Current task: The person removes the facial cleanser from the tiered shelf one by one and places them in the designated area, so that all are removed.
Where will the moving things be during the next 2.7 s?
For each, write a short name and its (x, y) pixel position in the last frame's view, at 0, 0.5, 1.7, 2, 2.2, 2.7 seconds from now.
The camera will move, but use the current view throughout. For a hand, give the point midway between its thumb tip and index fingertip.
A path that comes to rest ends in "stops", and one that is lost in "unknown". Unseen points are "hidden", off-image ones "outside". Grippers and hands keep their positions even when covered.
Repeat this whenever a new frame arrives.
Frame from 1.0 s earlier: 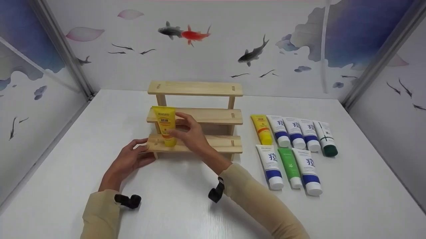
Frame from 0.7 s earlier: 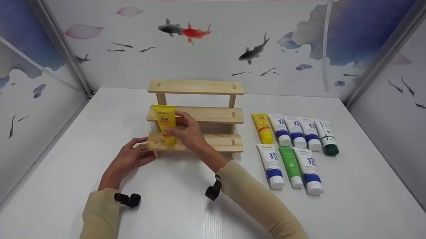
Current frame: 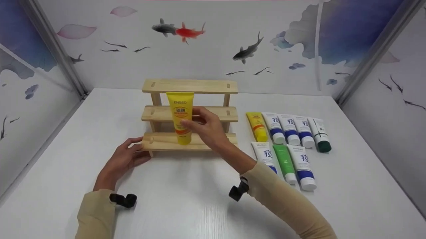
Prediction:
yellow facial cleanser tube: (182, 118) (230, 115) (306, 135) (319, 146) (321, 155) (319, 167)
right hand: (186, 117) (232, 112) (314, 124) (326, 135) (326, 144) (324, 158)

